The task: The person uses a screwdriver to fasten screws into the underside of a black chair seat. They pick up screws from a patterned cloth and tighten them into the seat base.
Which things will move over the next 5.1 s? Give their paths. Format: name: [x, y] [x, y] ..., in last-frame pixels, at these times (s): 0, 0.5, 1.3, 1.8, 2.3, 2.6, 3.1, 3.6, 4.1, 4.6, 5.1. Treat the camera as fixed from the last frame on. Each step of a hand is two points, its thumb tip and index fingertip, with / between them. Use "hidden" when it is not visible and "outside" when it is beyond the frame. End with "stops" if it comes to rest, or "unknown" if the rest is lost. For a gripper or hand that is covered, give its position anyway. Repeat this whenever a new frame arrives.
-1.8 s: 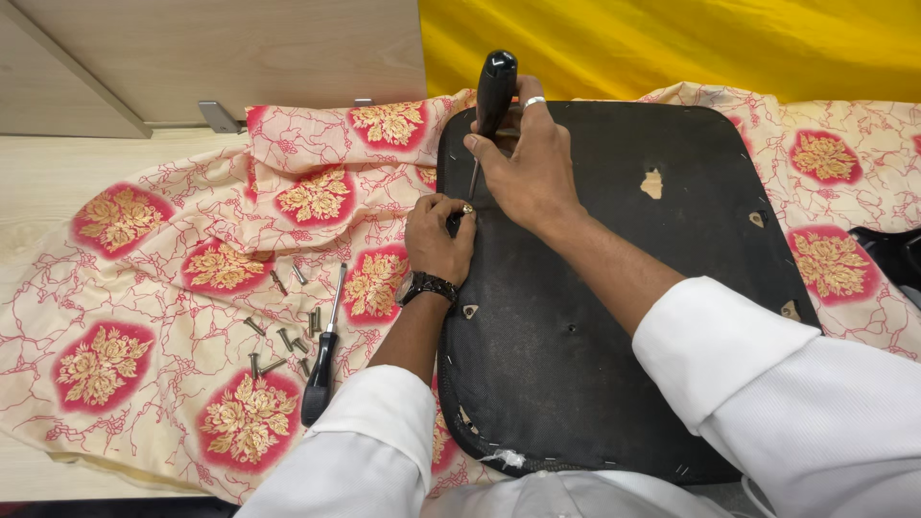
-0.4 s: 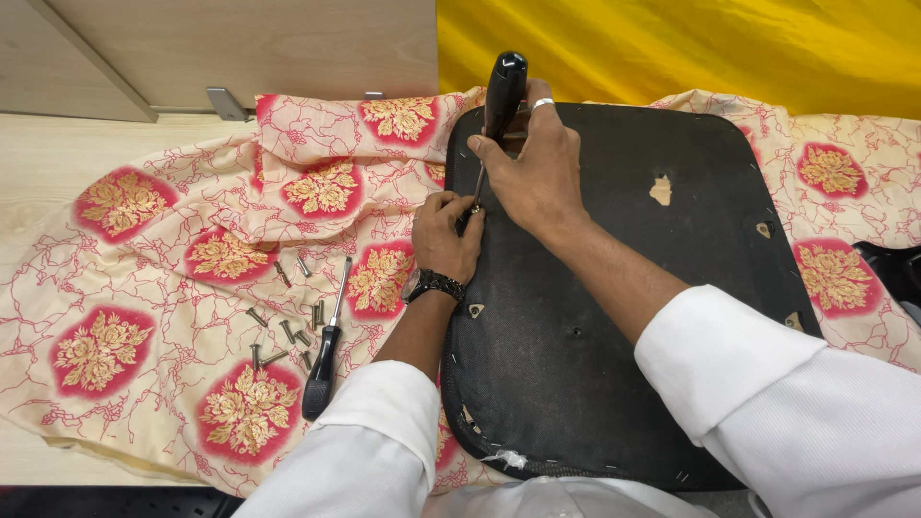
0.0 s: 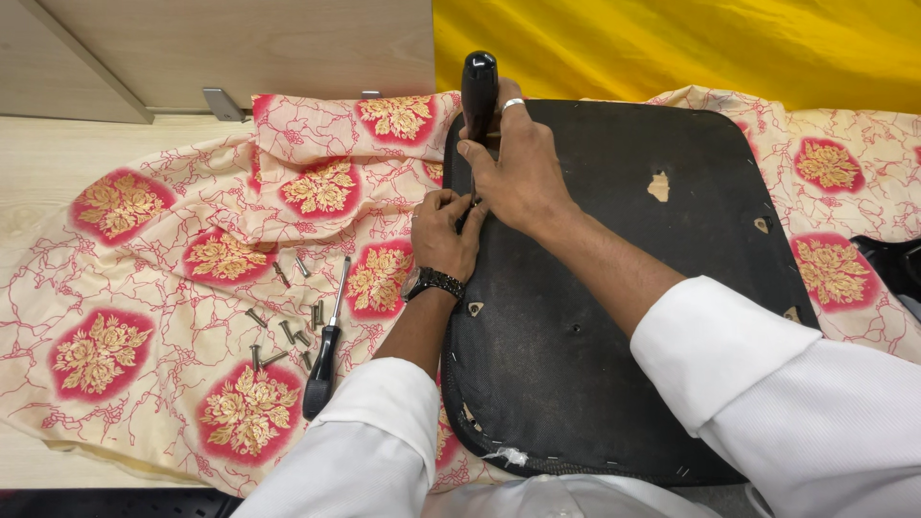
large black-handled screwdriver: [478, 124] [472, 143] [536, 129] [535, 130] [520, 126] [507, 129] [522, 126] [524, 129] [524, 130] [517, 133] [505, 129]
left hand: [485, 207]/[471, 197] [482, 211]/[473, 205] [494, 212]/[498, 203] [492, 208]/[491, 203] [478, 209]/[477, 203] [482, 210]/[480, 201] [480, 210]/[471, 200] [482, 215]/[445, 149] [483, 213]/[432, 151] stops
right hand: [464, 143]/[485, 87] [457, 159]/[483, 122] [516, 137]/[547, 111] [514, 136]/[543, 113] [503, 132]/[530, 106] [488, 136]/[513, 110] [502, 129]/[527, 110] [503, 136]/[528, 112] [504, 138]/[530, 116] [497, 140]/[522, 118] [481, 143]/[511, 115]

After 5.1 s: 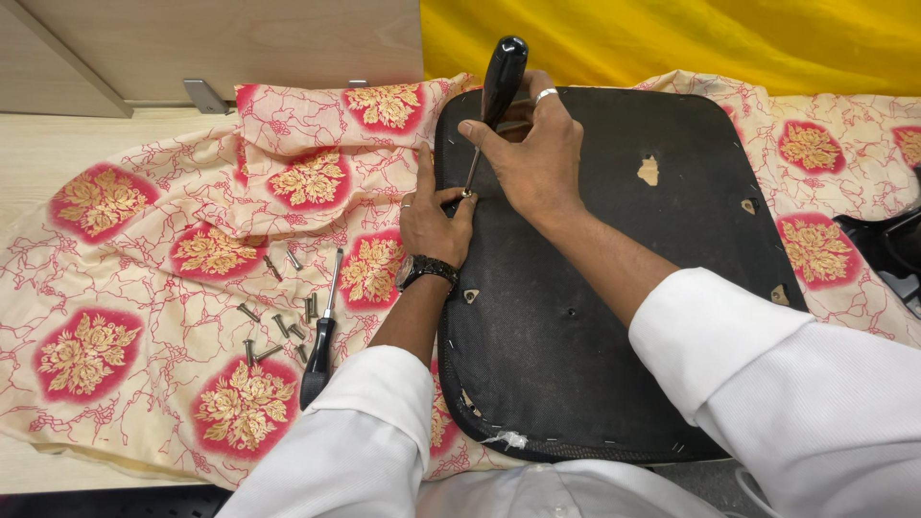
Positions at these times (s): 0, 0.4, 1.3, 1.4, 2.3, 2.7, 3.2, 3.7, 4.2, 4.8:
large black-handled screwdriver: [492, 112] [481, 112] [471, 112] [470, 112] [483, 115] [473, 106] [482, 106] [477, 97] [468, 104] [459, 103]
left hand: [472, 201]/[417, 142] [472, 201]/[419, 143] [472, 200]/[418, 143] [473, 198]/[418, 144] [471, 203]/[424, 143] [472, 200]/[442, 143] [469, 202]/[449, 154] [468, 199]/[442, 150] [470, 202]/[438, 147] [466, 202]/[430, 147]
right hand: [468, 127]/[498, 98] [460, 129]/[489, 98] [453, 131]/[475, 77] [460, 131]/[474, 76] [452, 136]/[524, 25] [450, 115]/[481, 35] [455, 114]/[472, 32] [459, 95]/[485, 20] [460, 116]/[479, 14] [449, 117]/[477, 29]

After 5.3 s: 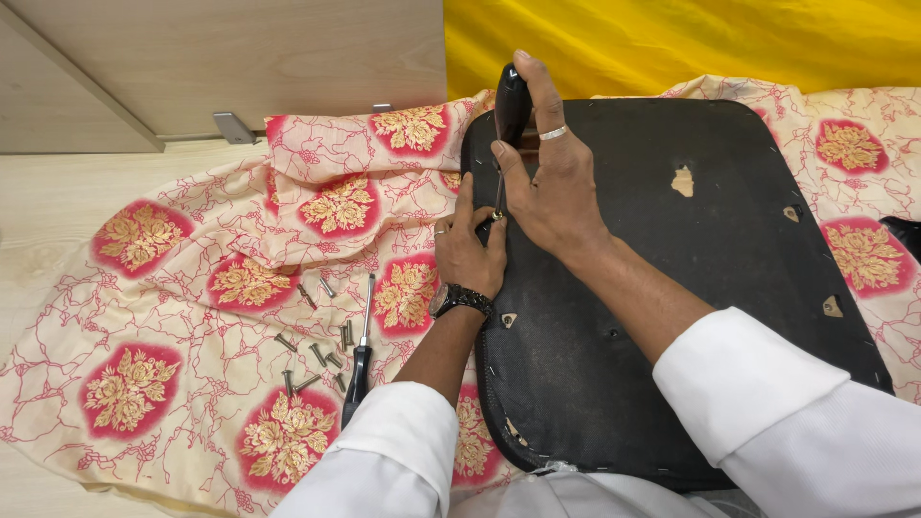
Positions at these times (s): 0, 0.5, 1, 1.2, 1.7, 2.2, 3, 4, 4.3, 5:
large black-handled screwdriver: [508, 134] [515, 130] [513, 133] [507, 131] [509, 131] [503, 132] [490, 138] [513, 132] [516, 132] [503, 138]
left hand: [502, 225]/[465, 176] [501, 225]/[467, 177] [502, 225]/[470, 179] [502, 225]/[471, 179] [502, 226]/[472, 182] [501, 228]/[471, 182] [502, 230]/[473, 183] [504, 229]/[475, 182] [503, 229]/[475, 182] [510, 233]/[489, 197]
right hand: [494, 145]/[530, 67] [491, 142]/[509, 133] [490, 157]/[503, 144] [492, 152]/[492, 136] [497, 172]/[496, 145] [490, 175]/[494, 163] [486, 190]/[486, 180] [494, 187]/[494, 183] [496, 190]/[494, 185] [493, 194]/[495, 191]

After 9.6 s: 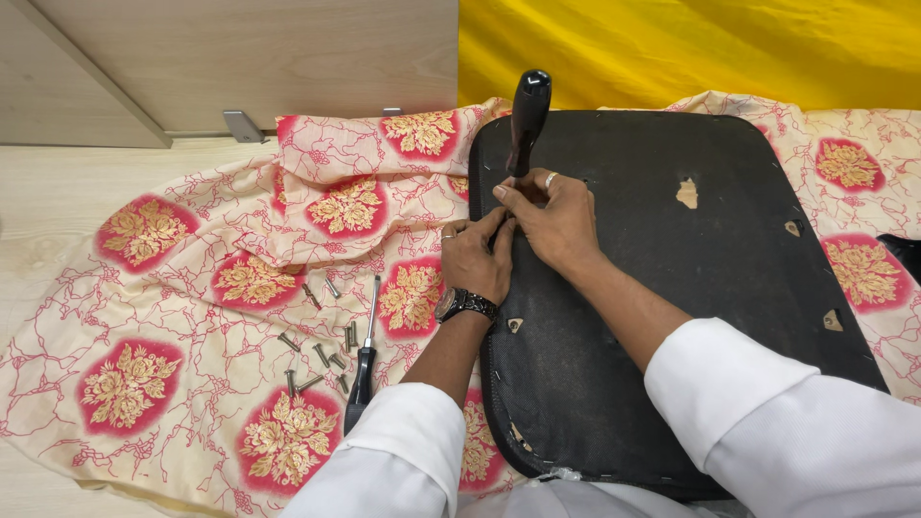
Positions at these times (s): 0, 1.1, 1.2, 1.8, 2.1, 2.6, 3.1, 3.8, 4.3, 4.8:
large black-handled screwdriver: [522, 142] [511, 148] [510, 149] [514, 147] [519, 141] [505, 155] [511, 144] stops

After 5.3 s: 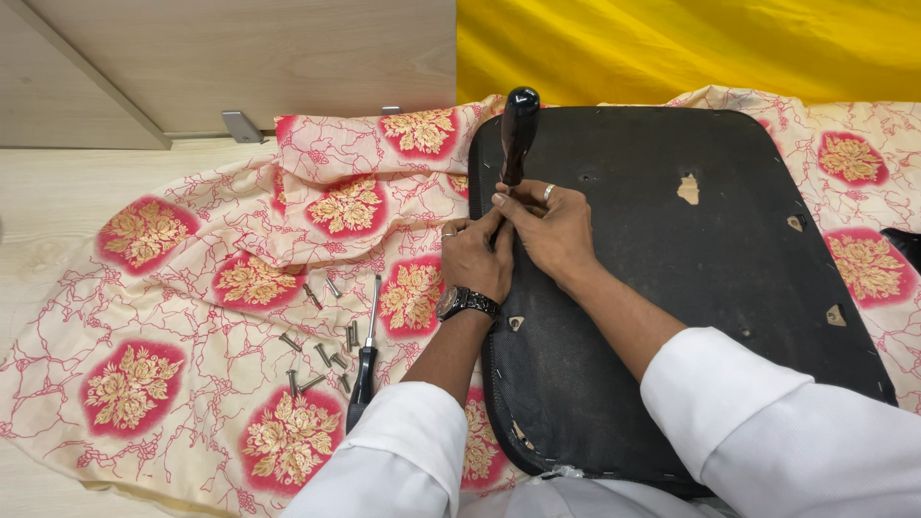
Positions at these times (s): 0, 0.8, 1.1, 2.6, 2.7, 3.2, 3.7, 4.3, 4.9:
large black-handled screwdriver: [515, 152] [523, 149] [530, 145] [507, 157] [505, 165] [511, 155] [532, 146] [545, 144] [544, 142]
right hand: [497, 198]/[503, 193] [502, 193]/[506, 191] [503, 195]/[512, 195] [500, 204]/[501, 192] [497, 207]/[499, 198] [498, 201]/[505, 195] [507, 195]/[510, 191] stops

